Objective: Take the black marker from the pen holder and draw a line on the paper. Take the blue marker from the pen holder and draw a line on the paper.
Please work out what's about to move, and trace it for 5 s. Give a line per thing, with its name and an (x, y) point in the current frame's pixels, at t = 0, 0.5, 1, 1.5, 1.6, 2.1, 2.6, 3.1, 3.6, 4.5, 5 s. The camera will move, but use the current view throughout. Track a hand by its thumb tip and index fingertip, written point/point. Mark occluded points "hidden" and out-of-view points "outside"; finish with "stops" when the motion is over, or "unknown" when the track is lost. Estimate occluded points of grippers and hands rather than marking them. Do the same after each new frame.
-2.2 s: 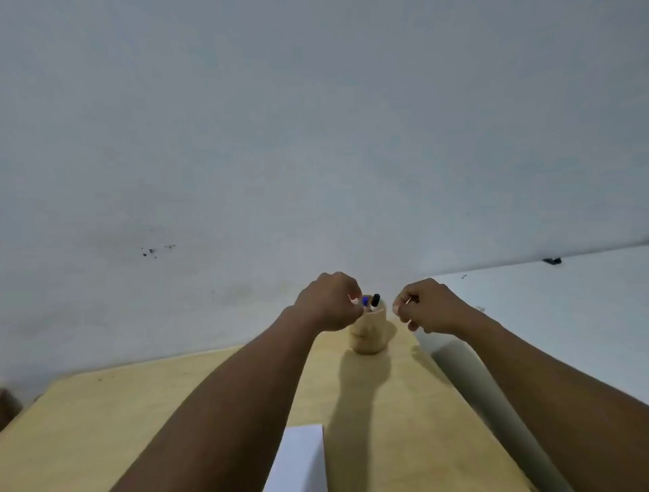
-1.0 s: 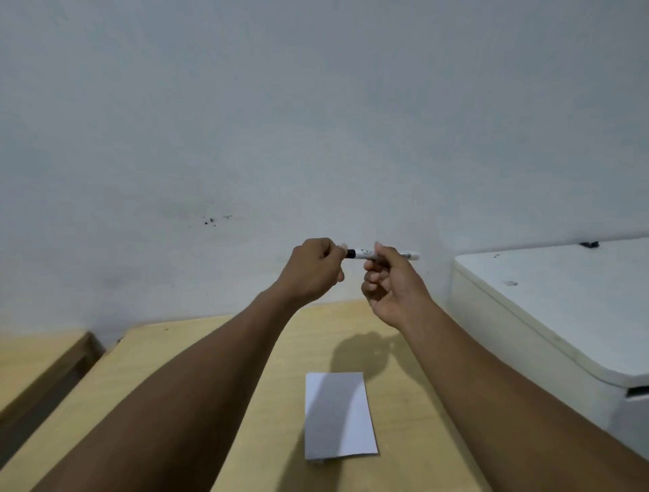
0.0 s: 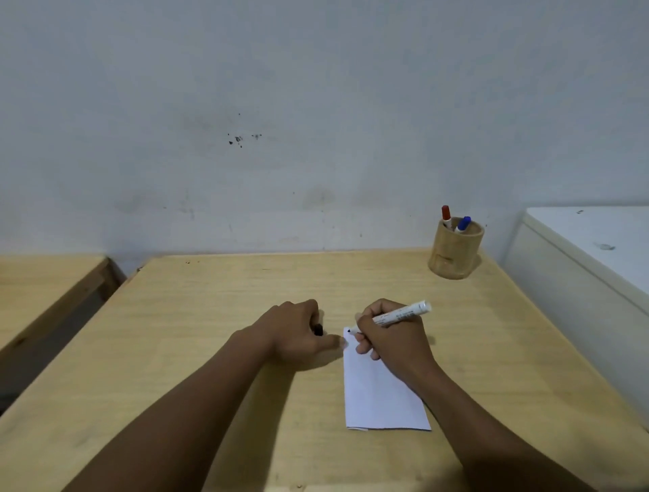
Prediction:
black marker: (391, 318) (384, 318) (421, 282) (457, 219) (468, 218) (462, 196) (463, 220) (458, 217) stops
blue marker: (462, 225) (462, 225) (462, 225) (462, 225) (462, 225) (462, 225) (462, 225) (444, 222) (421, 218) (389, 303) (384, 308)
left hand: (345, 340)/(316, 330) (355, 363)/(321, 330) (325, 316)/(312, 319) (406, 210)/(408, 222) (420, 206)/(423, 218) (435, 181)/(428, 195) (474, 198)/(463, 198) (477, 192)/(471, 197) (382, 187)/(379, 200) (325, 338)/(321, 336) (343, 351)/(326, 331)
right hand: (359, 319)/(363, 327) (351, 327)/(358, 332) (384, 273)/(388, 281) (443, 208)/(437, 214) (452, 205)/(443, 212) (470, 181)/(466, 221) (514, 219)/(517, 228) (501, 221)/(498, 230) (422, 196)/(395, 215) (358, 311)/(363, 320) (353, 321)/(358, 326)

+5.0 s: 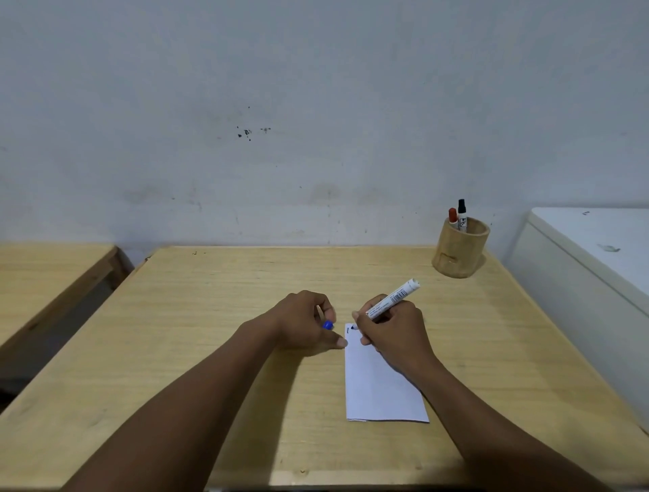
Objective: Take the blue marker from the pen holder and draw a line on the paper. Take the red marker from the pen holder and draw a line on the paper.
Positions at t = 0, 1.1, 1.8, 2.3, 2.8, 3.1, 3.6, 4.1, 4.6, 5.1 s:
blue marker: (387, 303) (427, 247) (441, 237) (461, 224) (478, 205) (468, 205) (467, 218) (470, 221) (457, 218) (457, 218)
red marker: (453, 218) (453, 218) (453, 218) (453, 218) (453, 218) (453, 218) (458, 217) (458, 207) (400, 235) (407, 287)
left hand: (347, 344)/(330, 324) (329, 305)/(331, 298) (386, 263)/(385, 259) (417, 231)/(415, 233) (458, 195)/(455, 196) (463, 187)/(463, 186) (453, 212)/(462, 202) (453, 183)/(452, 180) (357, 216)/(354, 234) (316, 312)/(316, 322)
right hand: (357, 315)/(362, 320) (398, 258)/(397, 263) (410, 239)/(407, 243) (432, 217)/(428, 238) (492, 232)/(482, 209) (489, 227)/(464, 221) (486, 219)/(478, 212) (485, 213)/(470, 215) (389, 218)/(380, 232) (371, 297)/(385, 304)

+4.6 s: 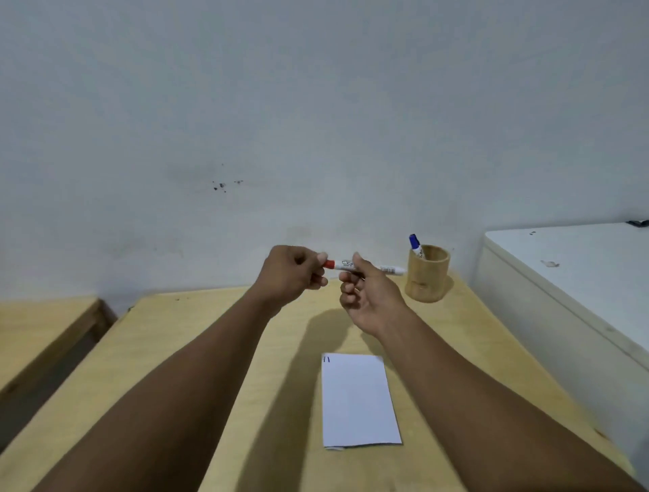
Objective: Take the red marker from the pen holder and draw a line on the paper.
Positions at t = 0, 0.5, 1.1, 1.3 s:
red marker: (361, 268) (372, 315) (363, 341) (363, 342)
left hand: (321, 254)/(321, 271) (292, 347)/(293, 357) (317, 383)/(307, 345) (316, 383)/(306, 345)
right hand: (350, 254)/(343, 267) (342, 328)/(355, 333) (330, 349)/(343, 355) (332, 354)/(343, 361)

